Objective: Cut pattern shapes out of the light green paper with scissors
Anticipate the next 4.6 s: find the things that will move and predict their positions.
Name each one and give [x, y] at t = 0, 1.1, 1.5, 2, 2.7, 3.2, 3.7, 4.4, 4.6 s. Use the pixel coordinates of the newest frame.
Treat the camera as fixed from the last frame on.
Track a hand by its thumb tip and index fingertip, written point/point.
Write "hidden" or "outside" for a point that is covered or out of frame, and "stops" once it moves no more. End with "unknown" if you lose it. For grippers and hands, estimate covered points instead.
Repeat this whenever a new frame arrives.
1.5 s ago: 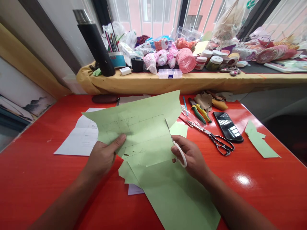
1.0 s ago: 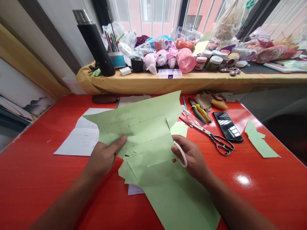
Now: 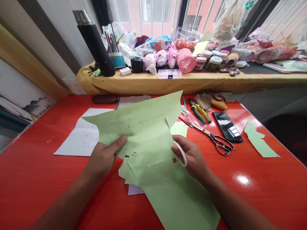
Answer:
left hand: [130, 135]/[129, 132] [130, 134]/[128, 135] [130, 135]/[127, 140] [129, 135]/[126, 142] [130, 135]/[126, 140] [130, 136]/[129, 137] stops

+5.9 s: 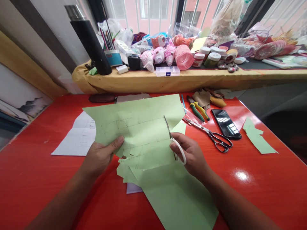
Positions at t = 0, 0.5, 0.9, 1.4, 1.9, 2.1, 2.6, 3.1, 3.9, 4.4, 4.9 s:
light green paper sheet with pencil pattern: [137, 130] [137, 130] [137, 130] [138, 132] [139, 133] [138, 133] [131, 129] [137, 139] [143, 143] [139, 139] [129, 140]
white-handled scissors: [174, 142] [174, 142] [173, 142] [174, 141] [175, 141] [174, 141] [186, 132] [190, 129] [188, 140] [191, 133] [196, 127]
small light green paper offcut: hidden hidden hidden hidden hidden hidden hidden hidden [184, 124] [184, 129] [195, 129]
left hand: [126, 134]/[125, 133] [125, 133]/[124, 135] [124, 134]/[125, 135] [124, 137]/[125, 134] [126, 137]/[127, 137] [124, 134]/[125, 132] [116, 126]/[119, 123] [119, 130]/[124, 132] [126, 134]/[129, 139] [126, 137]/[128, 141] [120, 138]/[122, 141]
right hand: [169, 141]/[166, 140] [168, 142]/[166, 140] [168, 140]/[167, 140] [170, 140]/[166, 140] [169, 140]/[168, 141] [170, 141]/[166, 139] [184, 130]/[176, 127] [183, 129]/[181, 121] [180, 131]/[176, 131] [182, 128]/[181, 129] [190, 121]/[191, 123]

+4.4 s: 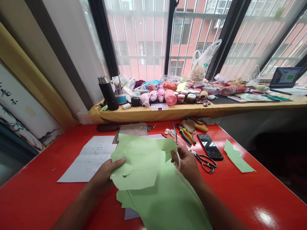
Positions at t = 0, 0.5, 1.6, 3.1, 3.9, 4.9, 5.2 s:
light green paper sheet with pencil pattern: [138, 160] [130, 161] [135, 166] [141, 174] [148, 152] [143, 155] [143, 150]
white-handled scissors: [177, 153] [182, 149] [250, 163] [167, 157] [175, 152] [170, 156] [171, 157]
small light green paper offcut: [169, 149] [178, 150] [240, 162] [232, 159] stops
left hand: [128, 159]/[129, 162] [124, 159]/[125, 162] [127, 163]/[124, 163] [132, 162]/[134, 166] [138, 161]/[141, 161] [136, 161]/[136, 156] [132, 159]/[131, 154]
right hand: [170, 150]/[171, 152] [176, 144]/[179, 146] [238, 157]/[243, 160] [161, 159]/[163, 156] [167, 151]/[170, 152] [163, 155]/[167, 154] [163, 155]/[167, 156]

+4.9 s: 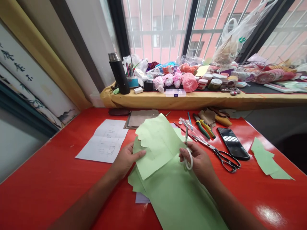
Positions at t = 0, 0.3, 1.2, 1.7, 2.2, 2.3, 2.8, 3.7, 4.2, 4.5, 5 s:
light green paper sheet with pencil pattern: [156, 144] [156, 139] [141, 135] [140, 130] [146, 132] [150, 135] [157, 148] [142, 124] [143, 123] [144, 122] [143, 119]
white-handled scissors: [187, 149] [188, 150] [184, 151] [174, 162] [188, 148] [192, 146] [185, 151] [191, 146] [177, 161] [174, 164] [174, 164]
left hand: [148, 150]/[148, 144] [145, 147]/[143, 142] [139, 139]/[138, 139] [134, 136]/[133, 132] [136, 140]/[136, 135] [138, 143]/[139, 138] [146, 150]/[147, 146] [138, 141]/[138, 142] [136, 139]/[137, 141] [139, 140]/[141, 143] [137, 140]/[140, 145]
right hand: [179, 147]/[182, 147] [180, 148]/[182, 148] [179, 149]/[177, 148] [168, 163]/[166, 159] [184, 145]/[179, 146] [188, 142]/[182, 144] [177, 151]/[176, 151] [185, 143]/[181, 144] [170, 164]/[166, 160] [168, 167]/[164, 163] [168, 167]/[164, 163]

